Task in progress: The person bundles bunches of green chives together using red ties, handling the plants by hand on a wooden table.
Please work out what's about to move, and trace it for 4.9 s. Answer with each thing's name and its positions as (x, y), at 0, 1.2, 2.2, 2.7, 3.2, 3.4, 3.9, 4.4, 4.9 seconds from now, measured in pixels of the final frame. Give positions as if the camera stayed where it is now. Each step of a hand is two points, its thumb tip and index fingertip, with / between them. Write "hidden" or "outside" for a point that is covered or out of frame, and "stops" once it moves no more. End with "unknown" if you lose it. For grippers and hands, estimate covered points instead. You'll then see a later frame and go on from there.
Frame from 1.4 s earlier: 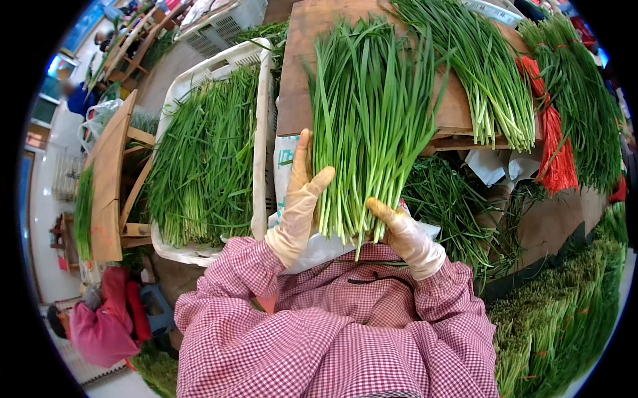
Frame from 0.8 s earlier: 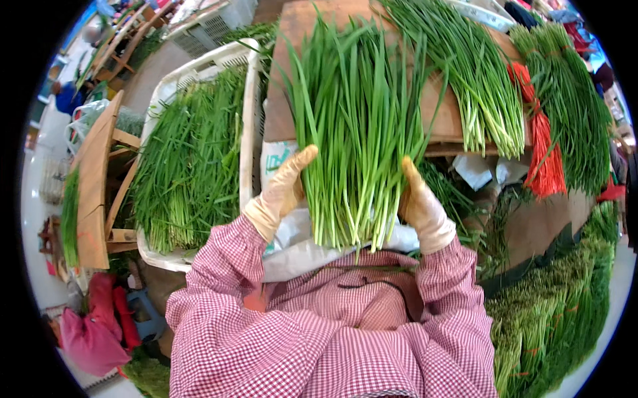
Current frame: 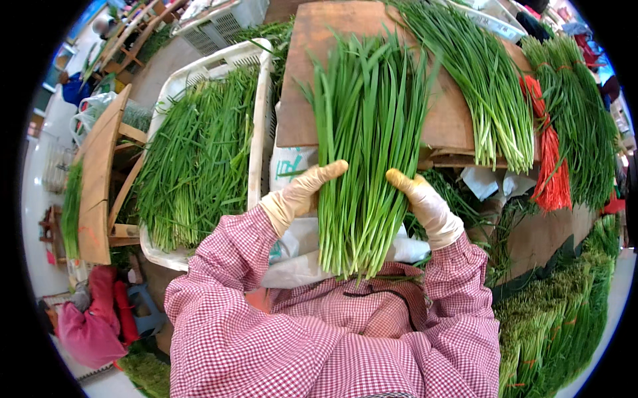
bunch of green chives: (367, 154) (393, 21) (391, 120) (295, 89) (291, 80) (287, 82) (276, 86) (254, 86) (294, 102)
left hand: (341, 163)/(355, 166) (404, 48)/(399, 2) (417, 44)/(426, 30) (264, 13)/(285, 3) (248, 20)/(271, 11) (239, 26)/(261, 19) (232, 45)/(249, 37) (203, 55)/(216, 49) (229, 59)/(247, 42)
right hand: (392, 172)/(376, 171) (393, 50)/(392, 28) (396, 77)/(368, 62) (390, 176)/(381, 205) (399, 169)/(380, 160) (363, 176)/(351, 193) (367, 169)/(355, 167) (440, 220)/(442, 223) (379, 179)/(362, 162)

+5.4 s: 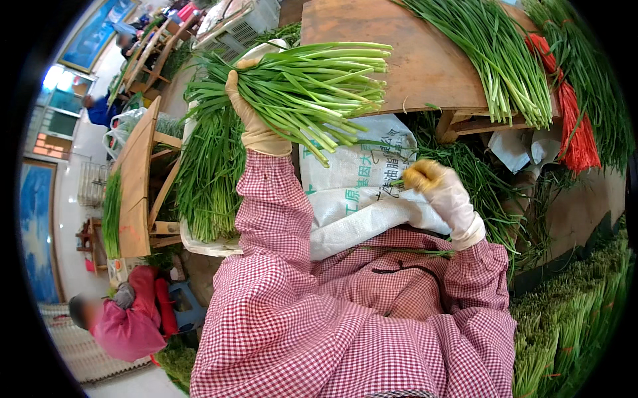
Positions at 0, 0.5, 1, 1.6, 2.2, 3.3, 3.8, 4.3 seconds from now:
bunch of green chives: (287, 90) (307, 96) (295, 99) (268, 85) (291, 66) (309, 69) (355, 80) (362, 86)
left hand: (235, 73)/(247, 65) (250, 74)/(263, 66) (236, 84)/(246, 72) (221, 79)/(232, 70) (265, 42)/(272, 28) (288, 35)/(304, 37) (312, 149)/(323, 137) (371, 133)/(409, 139)
right hand: (403, 174)/(401, 173) (378, 137)/(377, 122) (384, 147)/(380, 138) (516, 162)/(510, 159) (377, 129)/(394, 56) (361, 161)/(364, 151) (370, 136)/(346, 145) (398, 137)/(366, 163)

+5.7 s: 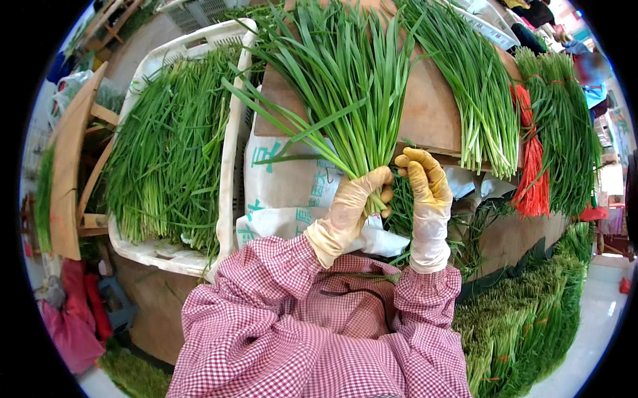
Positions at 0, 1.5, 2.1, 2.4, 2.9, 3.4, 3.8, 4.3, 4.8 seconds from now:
bunch of green chives: (349, 99) (355, 103) (352, 108) (352, 101) (352, 108) (358, 106) (357, 112) (354, 112) (360, 112)
left hand: (383, 170)/(389, 173) (377, 175)/(387, 182) (376, 177)/(390, 180) (377, 177)/(387, 179) (377, 175)/(391, 178) (376, 175)/(390, 174) (384, 181)/(390, 171) (385, 183)/(392, 182) (390, 184)/(403, 179)
right hand: (410, 169)/(411, 152) (436, 189)/(439, 176) (392, 149)/(402, 134) (387, 137)/(395, 131) (440, 133)/(428, 129) (435, 148)/(423, 142) (409, 139)/(405, 142) (451, 229)/(450, 223) (402, 190)/(423, 153)

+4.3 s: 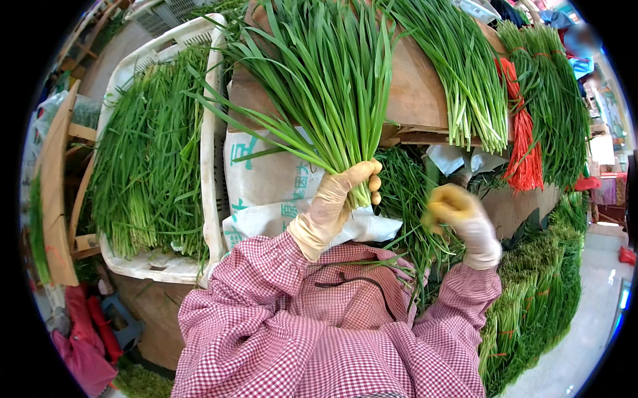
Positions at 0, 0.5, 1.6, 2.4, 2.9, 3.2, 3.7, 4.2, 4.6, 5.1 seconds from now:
bunch of green chives: (331, 95) (336, 94) (326, 89) (309, 96) (313, 103) (310, 110) (314, 103) (326, 111) (325, 86) (311, 90)
left hand: (371, 167)/(378, 164) (376, 167)/(390, 161) (388, 191)/(393, 178) (340, 77)/(367, 65) (326, 72)/(339, 63) (327, 88)/(355, 80) (325, 67)/(363, 66) (409, 75)/(448, 77) (394, 146)/(414, 118) (361, 181)/(367, 171)
right hand: (444, 209)/(443, 202) (389, 173)/(408, 132) (353, 184)/(391, 141) (367, 176)/(383, 140) (369, 177)/(384, 137) (369, 174)/(384, 137) (366, 177)/(385, 135) (366, 172)/(387, 133) (362, 175)/(378, 139) (352, 185)/(380, 144)

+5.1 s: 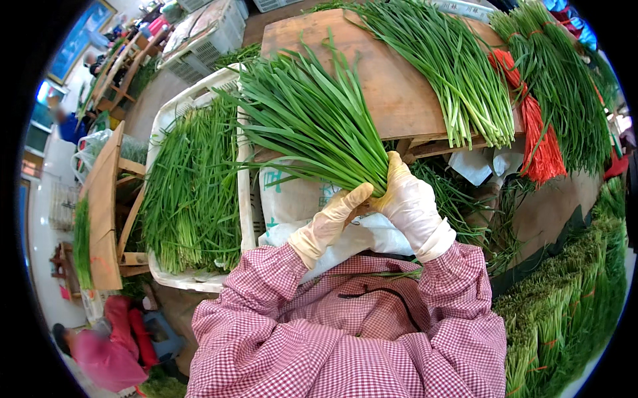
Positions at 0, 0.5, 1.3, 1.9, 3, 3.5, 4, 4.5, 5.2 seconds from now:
bunch of green chives: (321, 121) (324, 137) (320, 126) (318, 149) (433, 62) (451, 77) (448, 72) (443, 63) (441, 63)
bunch of green chives: (447, 62) (447, 62) (447, 62) (447, 62) (447, 62) (447, 62) (476, 73) (469, 59) (468, 61)
left hand: (368, 193)/(381, 186) (355, 135)/(367, 123) (373, 308)/(384, 298) (329, 195)/(369, 161) (486, 98)/(495, 91) (483, 99)/(488, 99) (468, 70)/(468, 42) (459, 106)/(436, 77) (419, 71)/(390, 56)
right hand: (367, 200)/(390, 160) (368, 202)/(387, 159) (374, 196)/(391, 154) (365, 237)/(384, 193) (457, 114)/(477, 105) (513, 113)/(521, 117) (467, 117)/(496, 112) (472, 111)/(495, 103) (498, 82)/(507, 91)

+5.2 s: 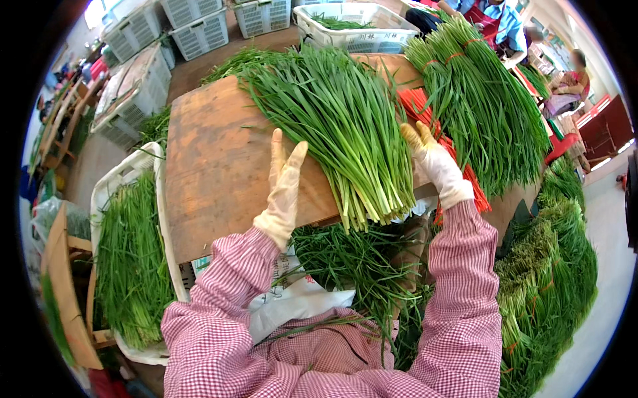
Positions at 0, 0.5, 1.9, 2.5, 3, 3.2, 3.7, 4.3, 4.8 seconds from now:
bunch of green chives: (337, 129) (346, 128) (351, 140) stops
bunch of green chives: (367, 119) (357, 122) (373, 136) stops
left hand: (310, 149)/(285, 129) (358, 132)/(331, 115) (389, 189)/(390, 180) (383, 182)/(398, 161) (391, 189)/(392, 189) (385, 189)/(387, 188) (388, 187)/(394, 184) (383, 186)/(391, 188) (382, 186)/(399, 176)
right hand: (405, 132)/(421, 131) (361, 130)/(368, 114) (421, 192)/(410, 175) (361, 275)/(350, 267) (357, 223)/(356, 216) (370, 231)/(366, 228) (419, 187)/(419, 171) (412, 172)/(413, 170) (395, 197)/(400, 190)

